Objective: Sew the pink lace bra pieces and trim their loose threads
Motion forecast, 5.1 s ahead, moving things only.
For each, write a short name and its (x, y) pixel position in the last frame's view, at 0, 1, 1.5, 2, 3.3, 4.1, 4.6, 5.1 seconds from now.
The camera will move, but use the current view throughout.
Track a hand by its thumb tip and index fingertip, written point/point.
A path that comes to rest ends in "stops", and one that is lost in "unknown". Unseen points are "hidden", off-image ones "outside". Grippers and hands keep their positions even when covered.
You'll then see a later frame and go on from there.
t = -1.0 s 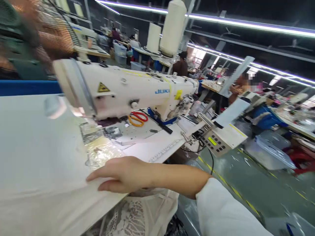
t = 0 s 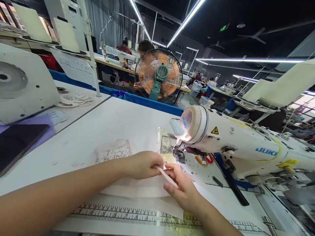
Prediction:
pale pink lace bra: (123, 177) (131, 166) (128, 166) (128, 162) (133, 154) (135, 150) (136, 150) (136, 147)
left hand: (159, 174)/(158, 177) (167, 158)/(165, 162) (173, 172)/(174, 165) (175, 168)/(174, 161) (170, 174)/(172, 172) (170, 171)/(174, 174) (171, 170)/(175, 169) (170, 165)/(174, 164)
right hand: (165, 184)/(164, 172) (176, 216)/(175, 199) (169, 217)/(171, 199) (169, 209)/(169, 193) (173, 198)/(171, 185) (180, 196)/(178, 195) stops

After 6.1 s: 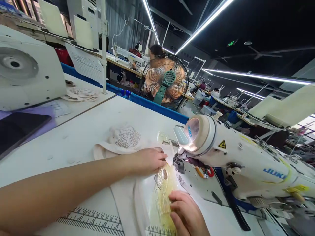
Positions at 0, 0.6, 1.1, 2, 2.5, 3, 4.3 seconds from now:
pale pink lace bra: (125, 161) (127, 178) (111, 198) (132, 179) (131, 168) (132, 178) (138, 163)
left hand: (158, 170)/(164, 166) (116, 150)/(124, 150) (117, 147)/(117, 151) (165, 150)/(163, 146) (158, 193)/(167, 179) (173, 176)/(176, 175) (173, 176)/(174, 167)
right hand: (174, 214)/(171, 211) outside (177, 206)/(177, 225) (171, 180)/(167, 182) (164, 189)/(158, 185) (169, 189)/(163, 190) (179, 198)/(175, 192)

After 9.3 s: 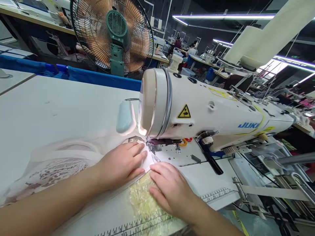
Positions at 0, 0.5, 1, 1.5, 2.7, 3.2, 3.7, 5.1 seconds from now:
pale pink lace bra: (79, 169) (81, 167) (84, 161) (87, 168) (85, 152) (90, 123) stops
left hand: (144, 168)/(146, 156) (145, 167)/(146, 153) (145, 163)/(146, 149) (144, 173)/(152, 165) (122, 164)/(111, 176) (62, 184)/(77, 165) outside unknown
right hand: (152, 188)/(148, 177) (153, 188)/(149, 176) (153, 187)/(150, 177) (154, 186)/(151, 178) (156, 185)/(153, 182) outside outside/(151, 228) unknown

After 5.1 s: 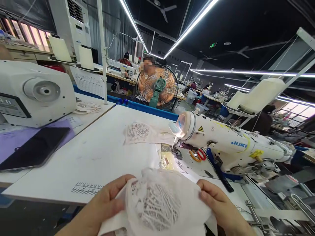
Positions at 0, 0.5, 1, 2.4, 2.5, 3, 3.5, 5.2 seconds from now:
pale pink lace bra: (160, 203) (139, 164) (142, 157) (143, 151) (142, 150) (145, 147) (150, 147) (150, 155)
left hand: (132, 196)/(139, 189) (123, 137)/(123, 143) (172, 167)/(174, 165) (173, 160)/(172, 154) (174, 160)/(172, 154) (170, 159)/(171, 159) (168, 158)/(173, 159) (145, 143)/(152, 143)
right hand: (201, 196)/(198, 202) (173, 165)/(169, 166) (177, 173)/(174, 172) (177, 183)/(174, 173) (177, 183)/(174, 173) (172, 178)/(171, 168) (179, 175)/(175, 170) (170, 191)/(165, 187)

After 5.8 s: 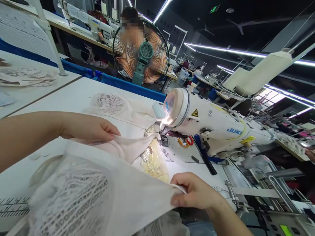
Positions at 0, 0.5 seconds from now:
pale pink lace bra: (101, 184) (133, 191)
left hand: (111, 137)/(118, 144) (120, 166)/(119, 170)
right hand: (170, 204)/(173, 195) (162, 169)/(164, 174)

